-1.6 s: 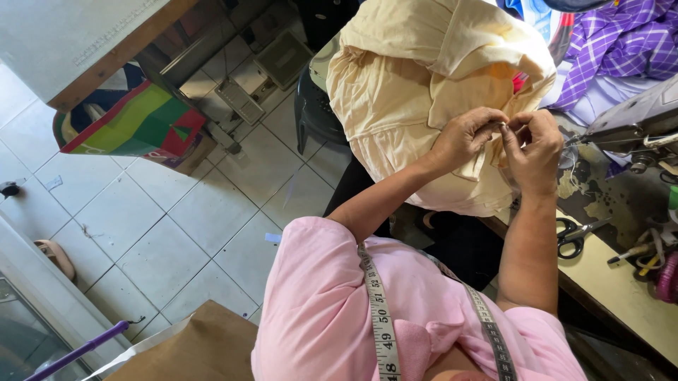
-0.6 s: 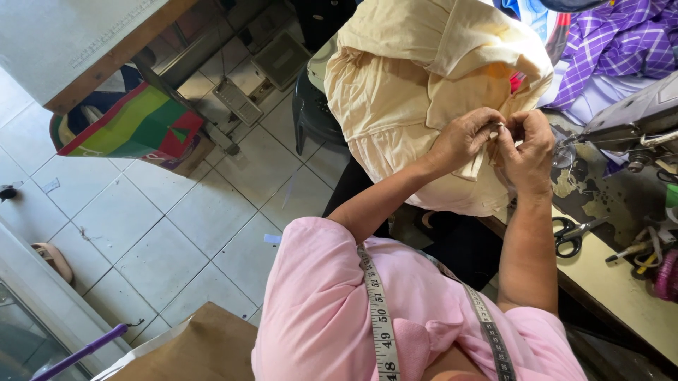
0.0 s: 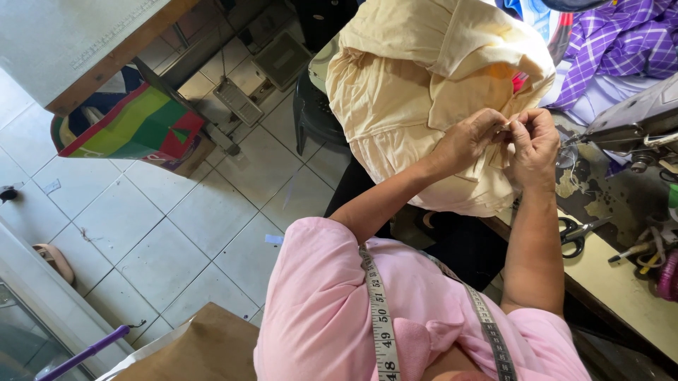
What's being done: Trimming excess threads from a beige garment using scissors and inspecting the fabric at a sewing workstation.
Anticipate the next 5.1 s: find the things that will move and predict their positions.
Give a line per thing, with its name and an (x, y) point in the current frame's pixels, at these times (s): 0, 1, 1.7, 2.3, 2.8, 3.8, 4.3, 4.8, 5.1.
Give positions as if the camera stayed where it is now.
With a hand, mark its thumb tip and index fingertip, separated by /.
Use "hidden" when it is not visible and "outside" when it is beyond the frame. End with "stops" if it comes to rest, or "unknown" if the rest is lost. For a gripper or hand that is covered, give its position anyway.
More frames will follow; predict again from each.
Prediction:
left hand: (502, 130)/(506, 128) (503, 131)/(504, 122) (496, 124)/(501, 116) (497, 125)/(502, 120) (499, 124)/(502, 122) (493, 120)/(498, 118) (491, 118)/(495, 118) (500, 120)/(503, 115) (495, 122)/(496, 125)

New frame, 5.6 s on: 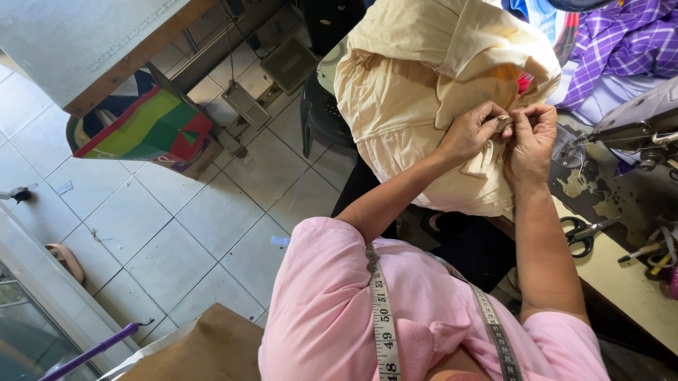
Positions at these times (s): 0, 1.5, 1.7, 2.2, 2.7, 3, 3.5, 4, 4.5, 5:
left hand: (500, 120)/(504, 122) (501, 116)/(503, 117) (501, 124)/(506, 112) (492, 126)/(506, 115) (487, 122)/(502, 107) (489, 125)/(502, 102) (494, 129)/(507, 112) (493, 120)/(499, 112) (494, 124)/(501, 118) (494, 117)/(496, 122)
right hand: (517, 111)/(526, 113) (504, 116)/(510, 116) (501, 117)/(510, 113) (499, 121)/(502, 119) (500, 131)/(505, 127) (521, 123)/(528, 124) (503, 120)/(509, 124) (522, 113)/(525, 117) (497, 113)/(505, 115) (509, 113)/(511, 119)

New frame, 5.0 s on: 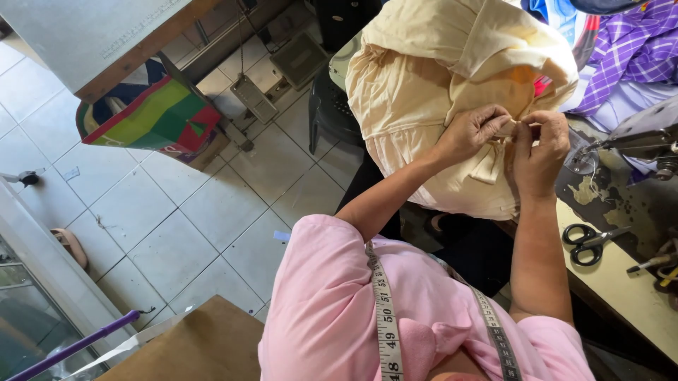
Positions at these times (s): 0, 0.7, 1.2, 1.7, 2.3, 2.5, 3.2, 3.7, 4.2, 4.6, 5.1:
left hand: (507, 121)/(510, 126) (512, 114)/(504, 123) (511, 117)/(499, 126) (513, 126)/(507, 132) (521, 125)/(520, 129) (521, 129)/(524, 127) (510, 134)/(522, 124) (516, 134)/(523, 128) (516, 127)/(521, 127) (518, 129)/(523, 127) (507, 127)/(517, 106)

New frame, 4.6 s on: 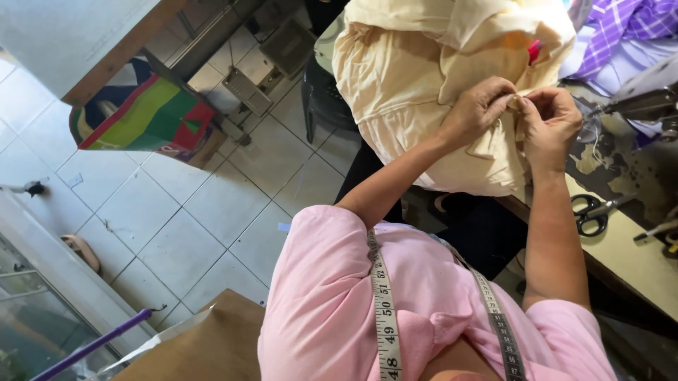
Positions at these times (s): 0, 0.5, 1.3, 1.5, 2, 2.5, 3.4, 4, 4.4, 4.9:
left hand: (513, 100)/(518, 98) (501, 99)/(511, 77) (284, 124)/(271, 80) (234, 105)/(237, 74) (218, 125)/(196, 75) (171, 141)/(177, 96) (172, 141)/(178, 93) (181, 121)/(182, 80) (197, 112)/(191, 83) (210, 104)/(208, 100)
right hand: (518, 94)/(529, 97) (523, 94)/(530, 92) (227, 127)/(208, 104) (208, 138)/(186, 112) (174, 145)/(149, 124) (115, 26)/(123, 63) (121, 32)/(126, 86) (112, 11)/(59, 47) (111, 52)/(75, 80) (136, 73)/(110, 95)

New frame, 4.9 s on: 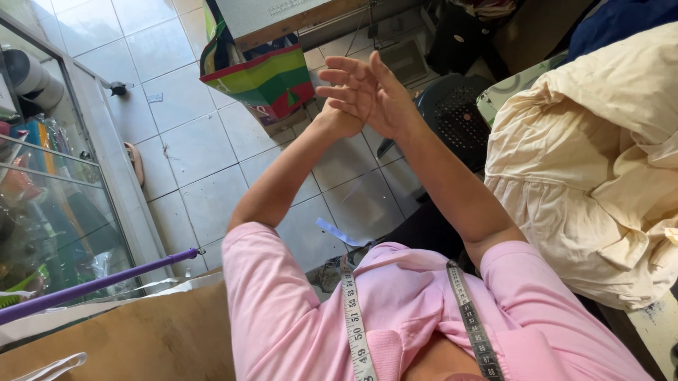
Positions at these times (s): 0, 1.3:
beige garment: (597, 167) (609, 179)
left hand: (373, 96)/(373, 91) (475, 135)/(465, 138)
right hand: (376, 53)/(330, 59) (507, 136)/(509, 127)

